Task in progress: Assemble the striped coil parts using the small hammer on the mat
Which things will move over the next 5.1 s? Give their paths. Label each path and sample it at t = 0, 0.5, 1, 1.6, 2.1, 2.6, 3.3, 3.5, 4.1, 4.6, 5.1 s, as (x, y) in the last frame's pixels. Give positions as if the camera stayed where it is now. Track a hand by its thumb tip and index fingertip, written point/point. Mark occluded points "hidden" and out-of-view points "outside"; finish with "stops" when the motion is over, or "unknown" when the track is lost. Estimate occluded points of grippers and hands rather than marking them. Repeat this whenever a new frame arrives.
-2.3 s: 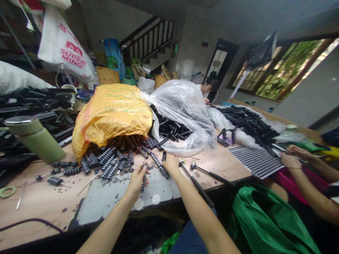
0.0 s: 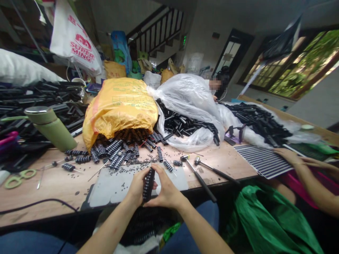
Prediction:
small hammer with black grip: (199, 179) (199, 179) (198, 176) (171, 184) (192, 179) (195, 176) (196, 181) stops
striped coil part: (146, 185) (149, 184) (150, 180) (148, 182) (151, 196) hidden hidden hidden hidden hidden hidden
black plastic bar: (151, 184) (152, 185) (154, 177) (151, 180) (154, 197) hidden hidden hidden hidden hidden hidden
striped coil part: (160, 154) (160, 154) (160, 154) (160, 154) (160, 154) (159, 152) (141, 164) (146, 174) (143, 184) (146, 185) (151, 183)
black plastic bar: hidden hidden hidden hidden hidden hidden (146, 161) (149, 170) (147, 183) (149, 184) (156, 181)
left hand: (150, 168)/(153, 171) (154, 169)/(158, 172) (150, 182)/(157, 176) (162, 190)/(160, 175) (155, 192)/(156, 194) (161, 150)/(163, 147) (148, 164)/(146, 168) (150, 172)/(150, 172) (146, 167)/(150, 168) (150, 168)/(154, 169) (152, 185)/(160, 179)
right hand: (146, 208)/(152, 166) (147, 201)/(155, 166) (198, 175)/(200, 175) (176, 191)/(172, 195) (192, 179)/(192, 184) (181, 159)/(182, 156) (144, 174)/(150, 150) (151, 161)/(145, 169) (148, 203)/(147, 163) (144, 203)/(150, 163) (186, 178)/(190, 170)

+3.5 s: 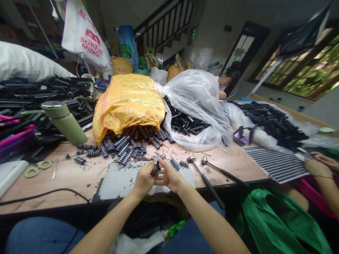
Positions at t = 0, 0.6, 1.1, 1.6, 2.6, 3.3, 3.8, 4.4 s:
small hammer with black grip: (206, 182) (206, 182) (206, 182) (205, 180) (174, 187) (210, 176) (211, 179) (212, 182)
striped coil part: (154, 171) (152, 181) (154, 183) (159, 180) (157, 178) hidden hidden hidden
black plastic bar: (158, 168) (156, 180) (158, 182) (163, 178) (160, 176) hidden hidden hidden
striped coil part: hidden hidden hidden hidden hidden (145, 146) (141, 161) (152, 173)
black plastic bar: hidden hidden hidden hidden hidden hidden (184, 131) (163, 170)
left hand: (158, 170)/(159, 170) (156, 165)/(159, 166) (159, 166)/(162, 167) (160, 183)/(167, 177) (162, 187)/(166, 178) (149, 142)/(150, 142) (151, 153)/(149, 153) (157, 158)/(161, 159)
right hand: (160, 159)/(153, 166) (157, 201)/(157, 161) (153, 200)/(159, 161) (193, 177)/(198, 170) (177, 187)/(176, 194) (199, 156)/(199, 157) (182, 135)/(182, 134) (160, 187)/(165, 152)

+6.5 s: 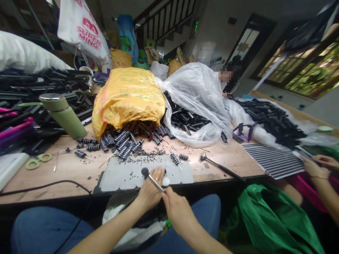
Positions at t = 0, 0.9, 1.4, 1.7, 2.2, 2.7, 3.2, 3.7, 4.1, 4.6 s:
small hammer with black grip: (163, 190) (206, 175) stops
striped coil part: (175, 159) (173, 159) (141, 161) (135, 160) (144, 158) (144, 147) (144, 147) hidden hidden hidden
black plastic bar: hidden hidden hidden hidden hidden hidden (168, 124) (169, 157) (170, 159) (179, 171)
left hand: (164, 187)/(166, 172) (177, 164)/(176, 165) (144, 159)/(146, 157) (141, 156)/(142, 157) (148, 159)/(148, 160) (143, 153)/(143, 153) (144, 152)/(142, 153) (166, 155)/(165, 158) (168, 161)/(169, 159) (140, 140)/(137, 142)
right hand: (166, 194)/(164, 197) (199, 165)/(200, 163) (165, 144)/(162, 141) (171, 139)/(171, 138) (161, 127)/(162, 127) (158, 116)/(159, 114) (170, 131)/(170, 128) (173, 149)/(174, 147) (179, 152)/(169, 160) (174, 179)/(183, 158)

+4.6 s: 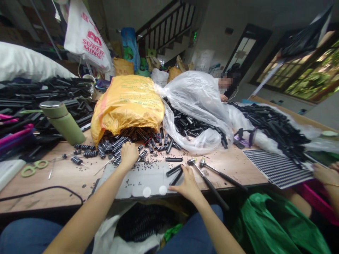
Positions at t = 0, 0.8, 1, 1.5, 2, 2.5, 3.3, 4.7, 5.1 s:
small hammer with black grip: (208, 183) (208, 183) (208, 183) (208, 183) (208, 183) (208, 183) (194, 194) (174, 192) (201, 178)
black plastic bar: (176, 178) (173, 181) (171, 181) (162, 178) (158, 184) (165, 182) (164, 180) (159, 179) hidden
striped coil part: (130, 151) (150, 167) (148, 168) (147, 175) (154, 184) (162, 183) (161, 182) (157, 182) hidden
left hand: (137, 146)/(134, 147) (147, 171)/(145, 172) (153, 171)/(150, 162) (151, 163)/(153, 160) (159, 167)/(162, 170) (167, 175)/(169, 171) (157, 184)/(166, 179) (165, 185)/(168, 176) (143, 146)/(143, 146)
right hand: (171, 187)/(181, 165) (168, 192)/(178, 169) (165, 189)/(175, 166) (156, 198)/(167, 162) (152, 207)/(161, 166) (157, 195)/(167, 167) (192, 195)/(195, 200) (173, 196)/(172, 200) (200, 178)/(203, 182)

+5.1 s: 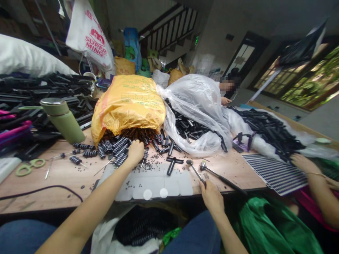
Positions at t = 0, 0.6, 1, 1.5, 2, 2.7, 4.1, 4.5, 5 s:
small hammer with black grip: (202, 181) (202, 183) (202, 183) (202, 183) (202, 183) (202, 183) (177, 185) (203, 179) (205, 183)
striped coil part: hidden (156, 142) (151, 154) (152, 168) (153, 188) (165, 183) (163, 179) hidden hidden
black plastic bar: (171, 148) (172, 146) (160, 155) (168, 168) (158, 186) (168, 181) (165, 178) hidden hidden
left hand: (145, 147)/(144, 147) (159, 142)/(158, 138) (158, 154)/(156, 158) (155, 168)/(157, 163) (161, 170)/(163, 172) (163, 186)/(171, 178) (163, 183)/(168, 174) (153, 177)/(153, 170) (139, 163)/(138, 165)
right hand: (201, 181)/(204, 185) (169, 151)/(172, 147) (158, 168)/(157, 143) (158, 177)/(169, 157) (150, 211)/(159, 165) (167, 191)/(176, 170) (178, 188)/(177, 195) (203, 176)/(204, 179) (166, 157)/(166, 157)

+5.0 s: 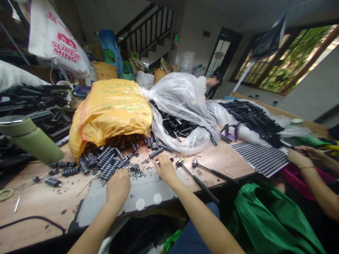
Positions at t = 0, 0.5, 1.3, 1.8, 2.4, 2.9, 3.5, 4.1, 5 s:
thin metal rod: (128, 168) (138, 190) (151, 206) (143, 183) (128, 171) hidden hidden hidden hidden
left hand: (125, 173)/(126, 176) (141, 187)/(142, 184) (154, 196)/(157, 185) (141, 187)/(143, 186) (130, 174)/(129, 175) (143, 187)/(154, 182) (133, 181)/(134, 178) (140, 188)/(139, 190) (140, 183)/(142, 180)
right hand: (155, 162)/(155, 162) (141, 159)/(138, 156) (164, 171)/(163, 167) (139, 154)/(139, 152) (138, 152)/(140, 151) (151, 187)/(150, 188) (136, 155)/(134, 155) (141, 194)/(138, 194) (145, 154)/(144, 152)

